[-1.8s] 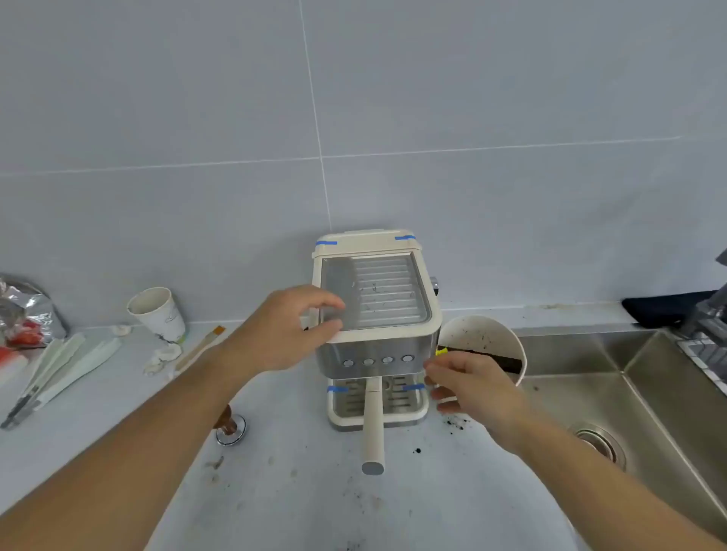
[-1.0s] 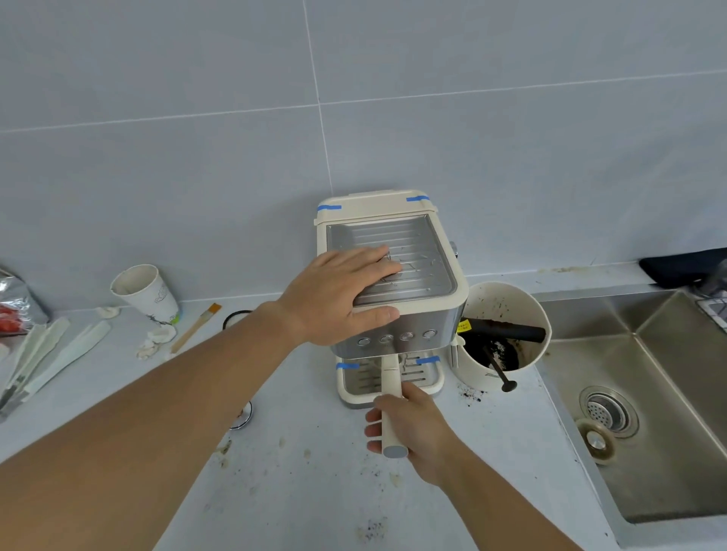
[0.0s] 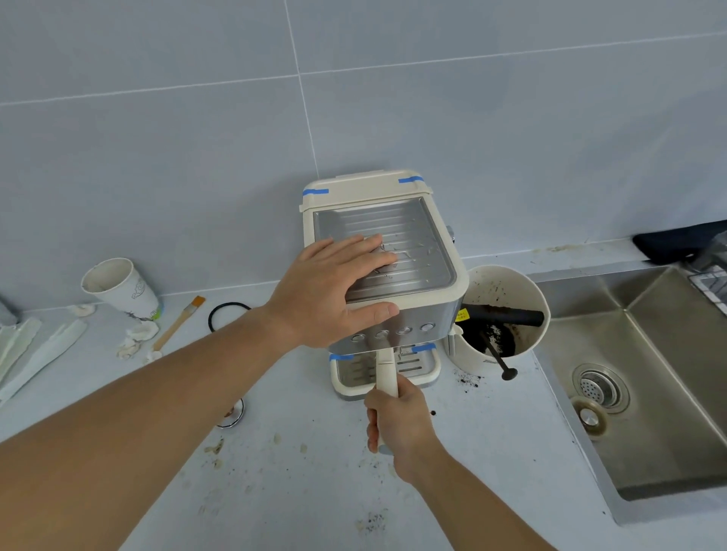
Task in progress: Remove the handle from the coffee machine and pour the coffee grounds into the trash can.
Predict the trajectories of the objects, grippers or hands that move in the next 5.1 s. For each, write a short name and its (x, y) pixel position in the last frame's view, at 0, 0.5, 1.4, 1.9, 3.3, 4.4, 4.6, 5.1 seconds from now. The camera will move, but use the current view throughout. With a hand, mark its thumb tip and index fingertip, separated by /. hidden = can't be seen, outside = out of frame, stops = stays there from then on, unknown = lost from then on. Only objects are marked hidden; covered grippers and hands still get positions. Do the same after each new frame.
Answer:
cream-handled portafilter: (386, 375) (378, 374) (323, 364) (340, 381) (512, 442) (589, 323) (586, 318) (556, 321)
left hand: (392, 303)/(393, 252) (393, 300)/(391, 252) (392, 298)/(391, 252) (391, 298)/(391, 251) (416, 282)/(394, 240) (465, 253)/(441, 223) stops
right hand: (373, 405)/(370, 399) (359, 398)/(356, 387) (298, 366)/(312, 354) (305, 397)/(316, 380) (519, 517)/(479, 476) (576, 362)/(568, 340) (578, 345)/(571, 331) (572, 361)/(561, 331)

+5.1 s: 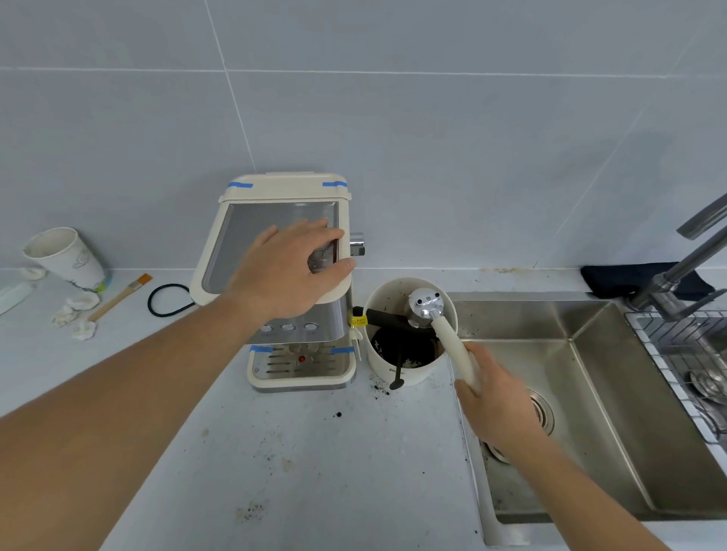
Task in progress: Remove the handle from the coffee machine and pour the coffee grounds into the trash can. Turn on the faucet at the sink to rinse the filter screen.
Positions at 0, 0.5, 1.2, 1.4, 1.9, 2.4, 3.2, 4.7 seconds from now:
cream-handled portafilter: (448, 337) (442, 339) (443, 338) (446, 336) (462, 338) (463, 343) (514, 325) (663, 341)
left hand: (348, 259)/(343, 230) (349, 259)/(343, 230) (349, 259)/(342, 228) (349, 258)/(342, 229) (347, 258)/(342, 229) (348, 260)/(343, 230) (368, 259)/(362, 240) (668, 341)/(669, 322)
right hand: (462, 379)/(461, 349) (453, 379)/(455, 354) (457, 377)/(460, 353) (455, 374)/(463, 360) (466, 362)/(464, 351) (465, 366)/(449, 364) (520, 349)/(503, 343) (703, 357)/(689, 342)

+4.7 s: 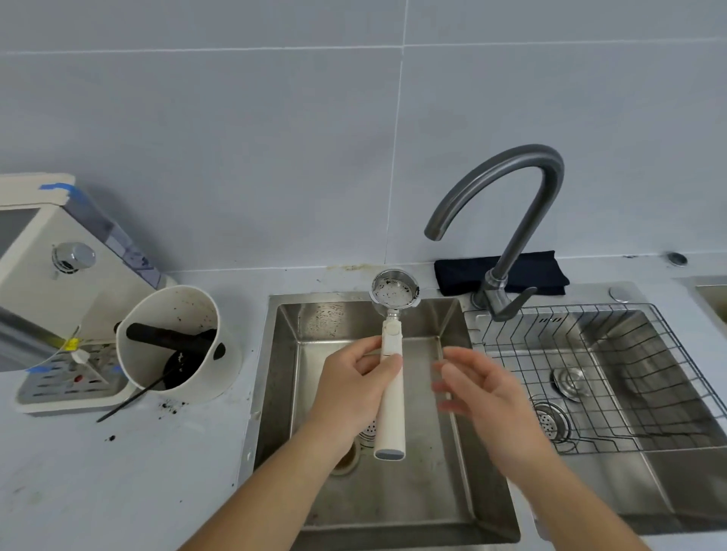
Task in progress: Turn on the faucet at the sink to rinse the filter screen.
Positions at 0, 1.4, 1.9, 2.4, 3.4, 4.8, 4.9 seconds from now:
cream-handled portafilter: (392, 358) (407, 330) (408, 330) (408, 325) (408, 332) (400, 342) (397, 338)
left hand: (400, 358)/(399, 337) (413, 336)/(412, 313) (412, 334)/(417, 318) (413, 325)/(417, 312) (411, 339)/(418, 319) (403, 347)/(414, 328) (397, 344)/(407, 322)
right hand: (446, 372)/(442, 355) (525, 291)/(521, 294) (526, 295)/(521, 296) stops

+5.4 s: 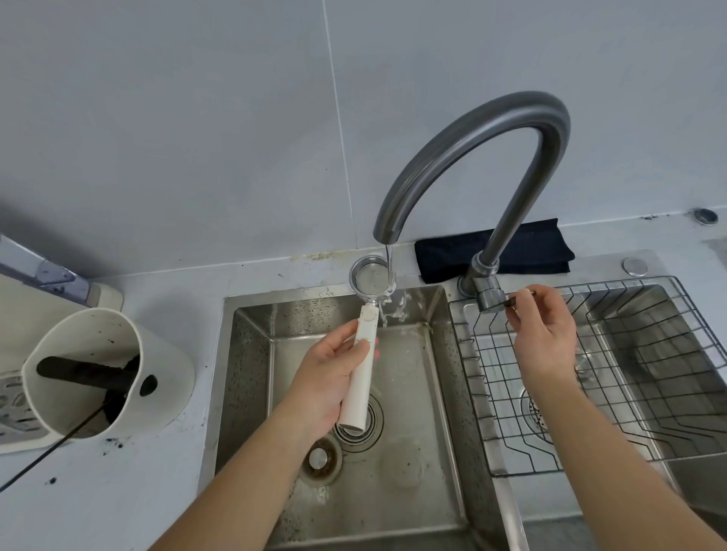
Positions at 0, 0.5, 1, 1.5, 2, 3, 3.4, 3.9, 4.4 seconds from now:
cream-handled portafilter: (365, 337) (388, 342) (375, 359) (352, 343) (329, 332) (391, 297) (388, 290) (394, 289) (368, 344)
left hand: (371, 345)/(373, 321) (394, 342)/(400, 327) (380, 358)/(390, 340) (358, 352)/(359, 319) (334, 348)/(339, 305) (391, 310)/(398, 283) (390, 287)/(394, 284) (393, 284)/(402, 287) (368, 345)/(385, 331)

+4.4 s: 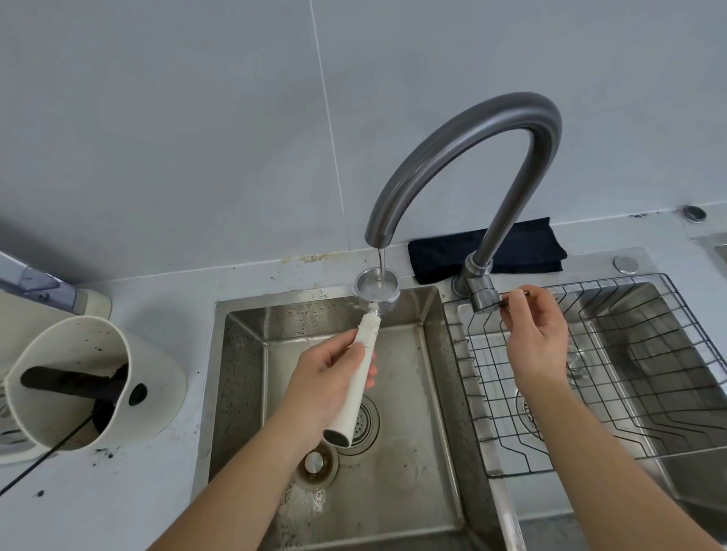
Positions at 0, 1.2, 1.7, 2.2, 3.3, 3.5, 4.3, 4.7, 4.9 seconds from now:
cream-handled portafilter: (362, 348) (371, 356) (341, 358) (323, 355) (319, 374) (323, 377) (314, 394) (298, 430) (291, 439)
left hand: (363, 349)/(379, 334) (366, 359)/(382, 346) (346, 364)/(361, 333) (326, 373)/(334, 333) (319, 390)/(322, 356) (321, 389)/(325, 355) (314, 405)/(315, 376) (300, 435)/(300, 407) (294, 443)/(293, 412)
right hand: (514, 292)/(506, 294) (515, 291)/(507, 293) (518, 294)/(506, 294) (518, 294)/(507, 290) (518, 285)/(514, 287) (517, 278)/(510, 282) (515, 278)/(510, 282) (514, 325)/(515, 316) (425, 399)/(419, 403)

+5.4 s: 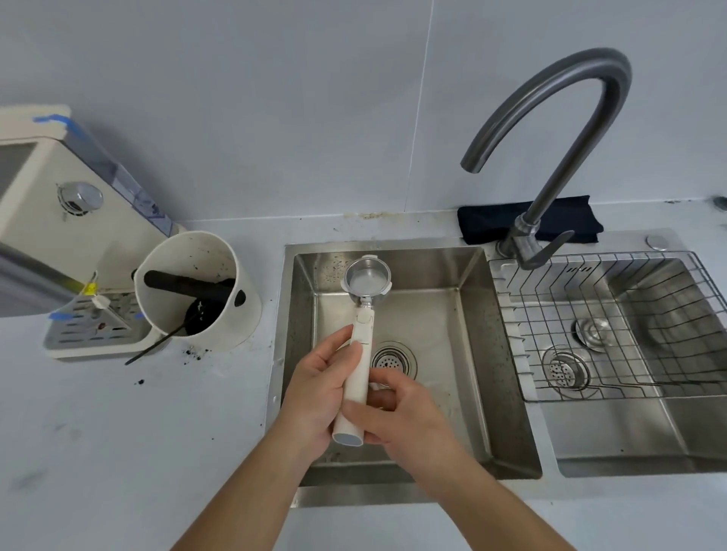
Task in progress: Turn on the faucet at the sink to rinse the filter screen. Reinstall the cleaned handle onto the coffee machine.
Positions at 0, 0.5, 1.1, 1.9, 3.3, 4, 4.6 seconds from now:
cream-handled portafilter: (359, 345) (267, 362) (166, 407) (70, 483) (8, 366) outside outside
left hand: (361, 346)/(363, 324) (270, 367)/(277, 341) (167, 420)/(177, 384) (74, 491)/(80, 452) outside stops
right hand: (339, 407)/(351, 378) (233, 435)/(254, 400) (118, 501)/(152, 452) outside/(61, 524) outside outside outside

